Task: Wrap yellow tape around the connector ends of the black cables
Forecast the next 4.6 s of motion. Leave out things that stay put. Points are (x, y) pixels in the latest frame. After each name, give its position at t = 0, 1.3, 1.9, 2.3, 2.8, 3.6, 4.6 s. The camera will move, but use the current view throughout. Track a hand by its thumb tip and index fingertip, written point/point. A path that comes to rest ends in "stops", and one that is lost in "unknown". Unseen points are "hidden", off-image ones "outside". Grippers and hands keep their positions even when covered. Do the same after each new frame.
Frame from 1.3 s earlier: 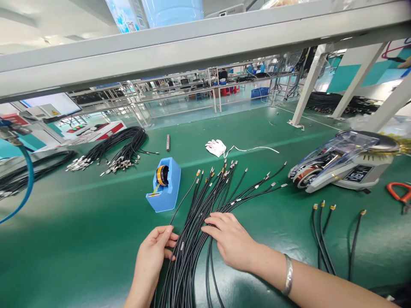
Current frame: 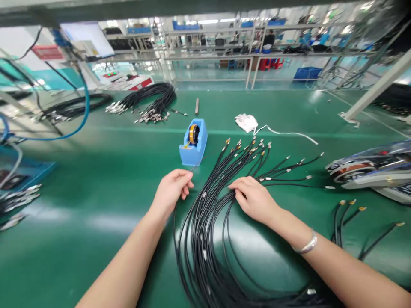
single black cable: (175, 231) outside outside outside outside outside outside
left hand: (196, 175)/(191, 178) outside outside outside outside outside outside

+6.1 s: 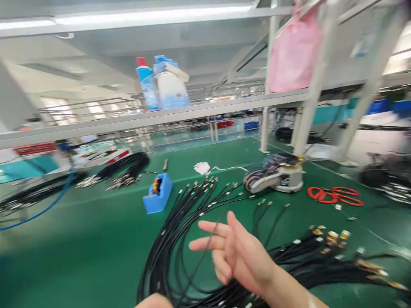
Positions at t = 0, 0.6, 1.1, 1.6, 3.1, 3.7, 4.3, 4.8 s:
single black cable: (198, 265) (256, 182) (260, 197) (277, 193) (304, 224) (301, 242) (276, 217) (282, 221)
right hand: (231, 216)/(205, 231) (272, 165)/(248, 169) (284, 178)/(263, 173) (348, 166)/(332, 161) (321, 224)/(315, 223) (310, 245)/(311, 251) (308, 206)/(295, 209) (289, 223)/(285, 218)

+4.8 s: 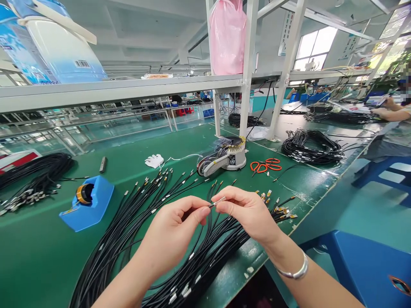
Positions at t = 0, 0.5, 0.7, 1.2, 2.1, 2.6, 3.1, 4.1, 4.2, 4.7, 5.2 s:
single black cable: (211, 205) (207, 200) (207, 197) (202, 191) (118, 218) hidden hidden hidden hidden hidden hidden
bundle of black cables: (106, 269) (106, 269) (106, 269) (106, 269) (106, 269) (106, 269) (94, 260) (90, 294) (89, 288) (81, 286) (80, 296)
left hand: (208, 208)/(210, 219) (204, 203)/(208, 213) (205, 198)/(207, 213) (203, 191)/(205, 200) (124, 212)/(128, 210) (122, 220)/(125, 213) (157, 200)/(155, 199) (159, 196)/(157, 196) (156, 201)/(154, 200) (142, 209)/(141, 210) (134, 215)/(134, 217)
right hand: (216, 206)/(212, 202) (213, 200)/(210, 194) (212, 193)/(213, 194) (216, 179)/(207, 181) (179, 208)/(177, 213) (181, 225)/(176, 232) (182, 229)/(177, 235) (182, 234)/(178, 240) stops

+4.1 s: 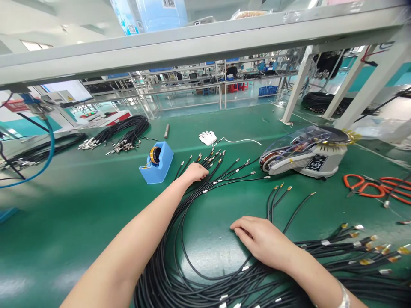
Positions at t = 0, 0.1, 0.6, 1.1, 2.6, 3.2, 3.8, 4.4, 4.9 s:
bundle of black cables: (164, 287) (162, 287) (160, 291) (162, 301) (164, 273) (167, 260) (163, 258) (163, 253) (164, 249)
left hand: (210, 173)/(208, 171) (208, 177)/(205, 175) (196, 181)/(194, 181) (189, 185)/(189, 187) (190, 181)/(188, 177) (187, 177)/(183, 176) (185, 179)/(183, 176) (192, 181)/(193, 176) (194, 181)/(195, 181)
right hand: (237, 229)/(231, 232) (237, 230)/(230, 233) (238, 229)/(231, 231) (239, 231)/(232, 232) (222, 278)/(223, 282) (218, 281)/(218, 277) (215, 283)/(219, 275) stops

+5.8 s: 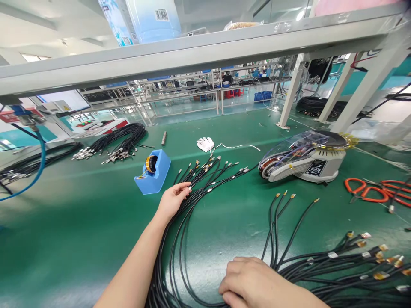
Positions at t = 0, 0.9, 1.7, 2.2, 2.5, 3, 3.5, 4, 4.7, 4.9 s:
bundle of black cables: (162, 287) (165, 264) (156, 281) (155, 299) outside outside outside outside (248, 277) (266, 276)
left hand: (193, 188)/(191, 184) (198, 192)/(198, 191) (187, 180)/(185, 178) (190, 177)/(187, 174) (232, 271)/(230, 248) outside outside outside (263, 299)/(251, 275) (280, 285)/(265, 255)
right hand: (228, 299)/(226, 299) (227, 291)/(228, 293) (230, 295)/(225, 295) (230, 287)/(230, 293) (253, 229)/(246, 228) outside outside outside outside outside

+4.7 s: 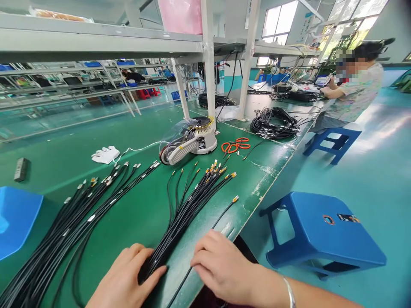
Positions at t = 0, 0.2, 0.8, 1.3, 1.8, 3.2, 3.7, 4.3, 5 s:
bundle of black cables: (154, 261) (165, 247) (175, 228) (181, 213) (180, 212) (187, 208) (190, 210) (192, 211) (202, 196)
single black cable: (187, 275) (197, 258) (215, 223) (218, 216) stops
left hand: (165, 267)/(159, 258) (172, 245)/(167, 232) (203, 184)/(200, 182) (194, 175)/(189, 176) (192, 178)/(191, 178) (198, 185)/(197, 182) (191, 184)/(194, 183) (206, 175)/(208, 178) (212, 171)/(214, 172)
right hand: (195, 270)/(192, 270) (212, 246)/(205, 247) (241, 198)/(236, 200) (229, 170)/(223, 172) (214, 172)/(220, 176) (220, 166)/(214, 166) (220, 162)/(216, 164) (216, 168)/(215, 168) (223, 158)/(219, 156)

